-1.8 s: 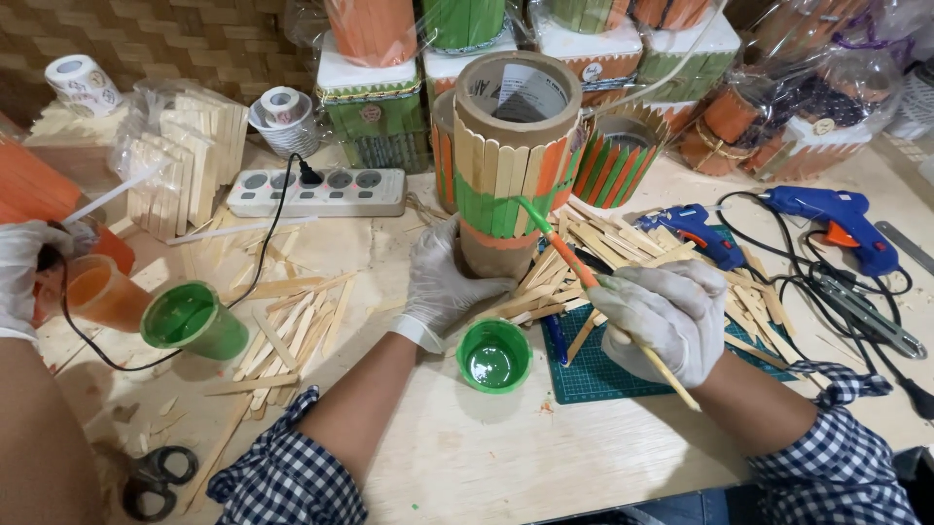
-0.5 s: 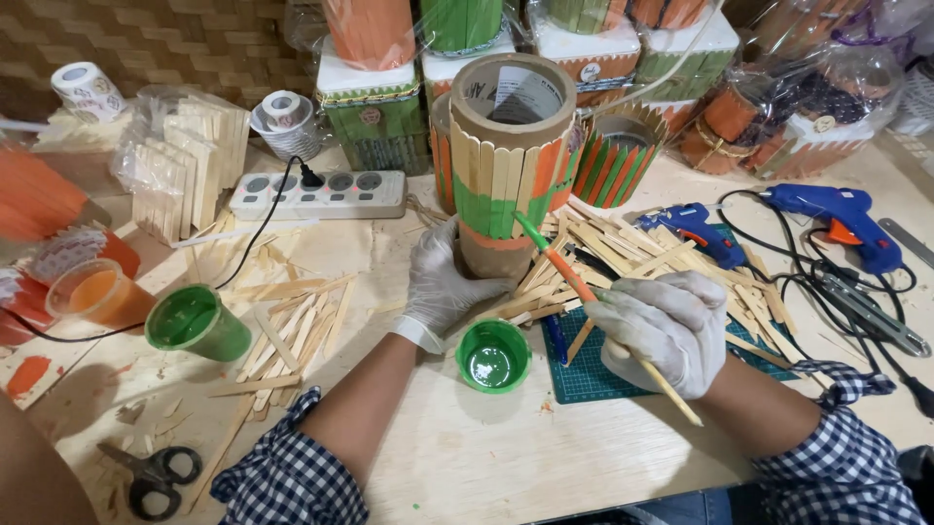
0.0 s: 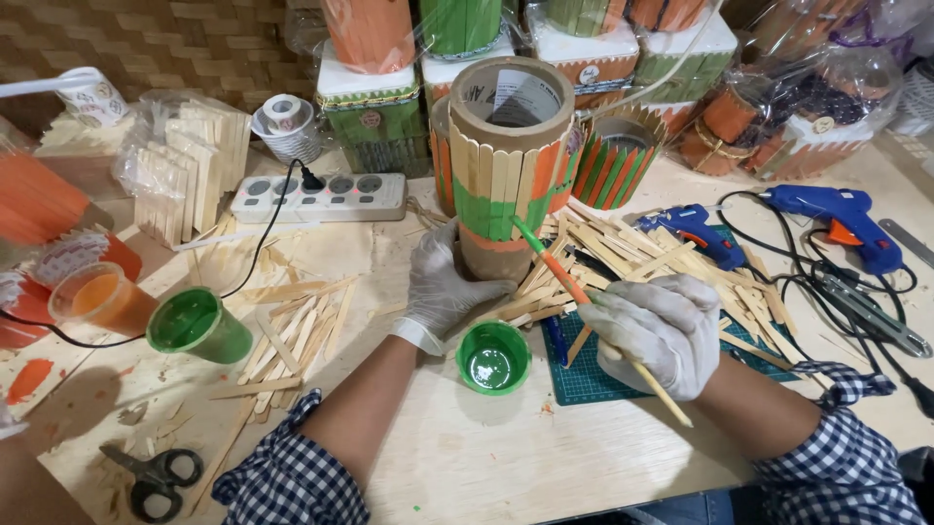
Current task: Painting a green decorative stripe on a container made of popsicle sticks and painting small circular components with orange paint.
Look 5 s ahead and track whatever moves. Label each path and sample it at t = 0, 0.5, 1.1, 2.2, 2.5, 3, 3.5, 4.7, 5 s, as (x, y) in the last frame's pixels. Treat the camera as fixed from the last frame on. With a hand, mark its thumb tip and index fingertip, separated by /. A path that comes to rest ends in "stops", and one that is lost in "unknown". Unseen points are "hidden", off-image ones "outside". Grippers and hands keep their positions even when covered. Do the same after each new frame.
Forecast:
paintbrush with orange and wooden handle: (600, 318) (652, 332) (547, 334) (623, 319) (666, 284) (643, 276) (620, 291) (542, 333) (554, 344)
right hand: (603, 358)/(596, 326) (657, 364)/(627, 325) (546, 336)/(540, 337) (631, 326)/(626, 310) (693, 298)/(673, 283) (664, 289)/(635, 275) (619, 313)/(596, 286) (551, 338)/(549, 324) (561, 345)/(536, 338)

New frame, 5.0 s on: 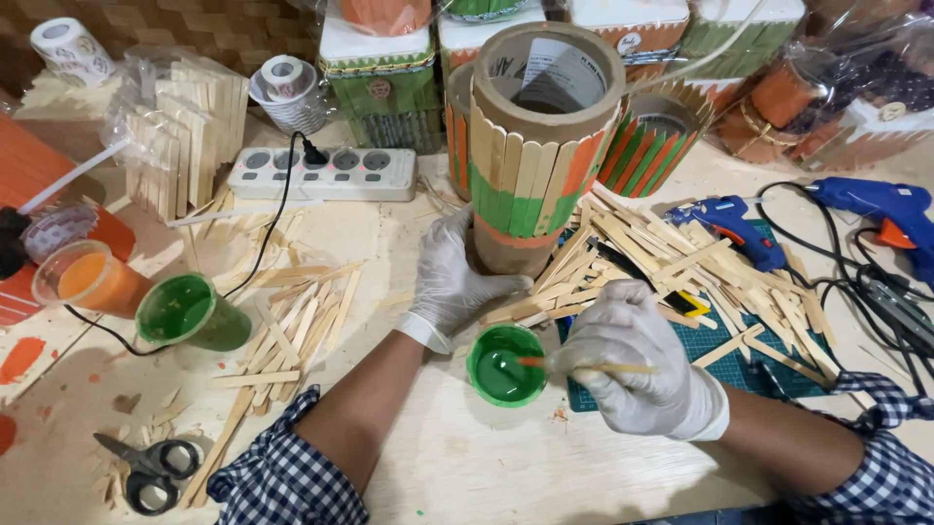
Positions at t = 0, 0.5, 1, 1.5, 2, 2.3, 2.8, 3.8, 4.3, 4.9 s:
paintbrush with orange and wooden handle: (578, 365) (695, 326) (678, 298) (663, 304) (661, 308) (661, 305) (662, 309) (667, 310) (661, 305) (663, 300)
right hand: (586, 369)/(557, 355) (711, 335)/(753, 331) (694, 309)/(673, 288) (664, 329)/(637, 293) (656, 332)/(630, 297) (657, 328)/(633, 293) (666, 328)/(637, 296) (681, 349)/(644, 303) (662, 336)/(634, 294) (671, 342)/(647, 296)

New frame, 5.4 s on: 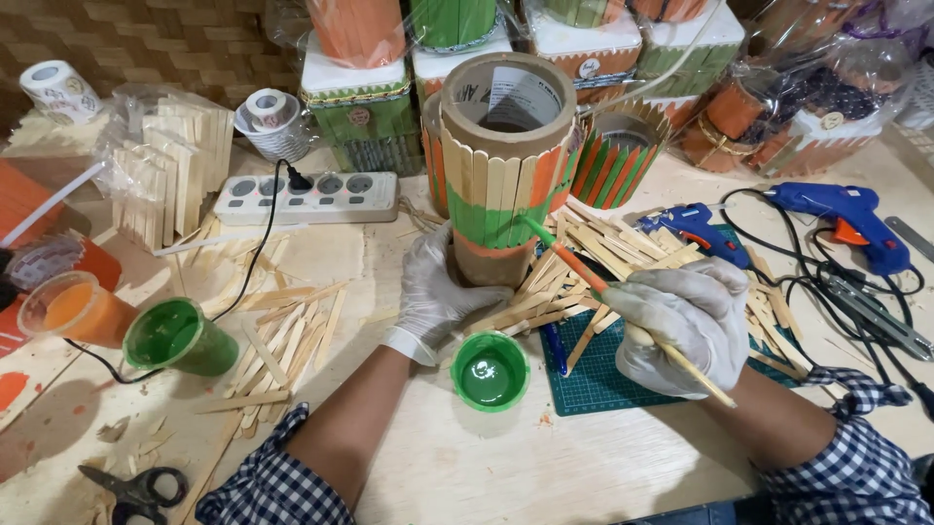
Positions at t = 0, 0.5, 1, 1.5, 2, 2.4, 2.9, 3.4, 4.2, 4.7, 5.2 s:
paintbrush with orange and wooden handle: (622, 306) (620, 316) (621, 317) (615, 322) (612, 321) (616, 331) (602, 326) (602, 327) (620, 328) (609, 325) (604, 328)
right hand: (629, 342)/(607, 301) (632, 354)/(611, 315) (631, 347)/(617, 318) (624, 360)/(606, 328) (622, 359)/(608, 328) (628, 368)/(610, 328) (612, 360)/(601, 331) (612, 356)/(599, 330) (630, 370)/(617, 337) (622, 361)/(604, 331) (607, 358)/(594, 329)

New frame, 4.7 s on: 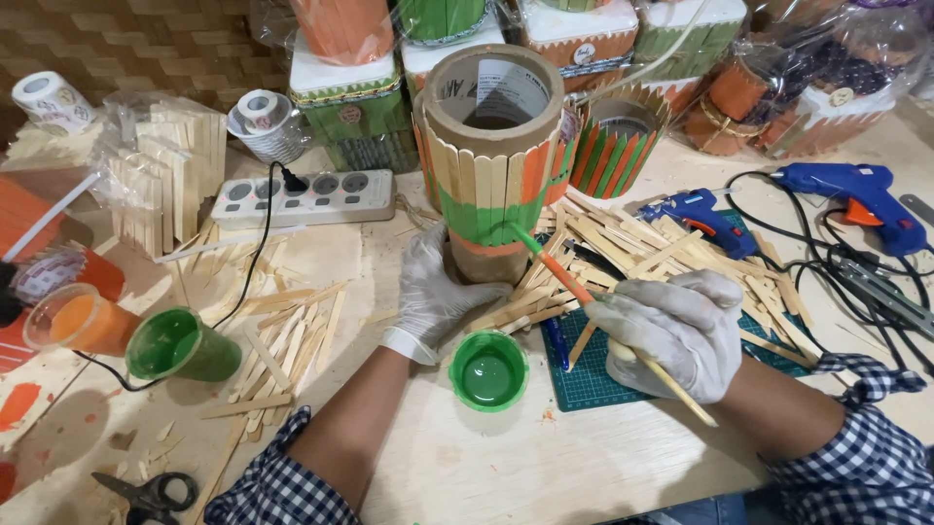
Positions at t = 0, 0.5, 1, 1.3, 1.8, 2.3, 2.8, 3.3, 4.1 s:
paintbrush with orange and wooden handle: (607, 319) (602, 324) (621, 331) (612, 313) (580, 340) (601, 328) (608, 335) (594, 348) (921, 275)
cardboard tube container covered in popsicle sticks: (490, 171) (489, 173) (489, 173) (489, 174) (488, 176) (489, 176) (491, 176) (493, 179) (496, 210)
left hand: (513, 289)/(473, 218) (515, 288)/(474, 219) (514, 289)/(472, 222) (514, 290)/(477, 228) (511, 287)/(481, 232) (511, 290)/(476, 228) (504, 293)/(474, 235) (510, 292)/(480, 233) (501, 307)/(450, 228)
right hand: (621, 356)/(603, 325) (605, 354)/(593, 324) (632, 373)/(616, 340) (625, 355)/(615, 321) (586, 375)/(581, 349) (606, 363)/(597, 341) (613, 373)/(607, 349) (591, 378)/(580, 347) outside

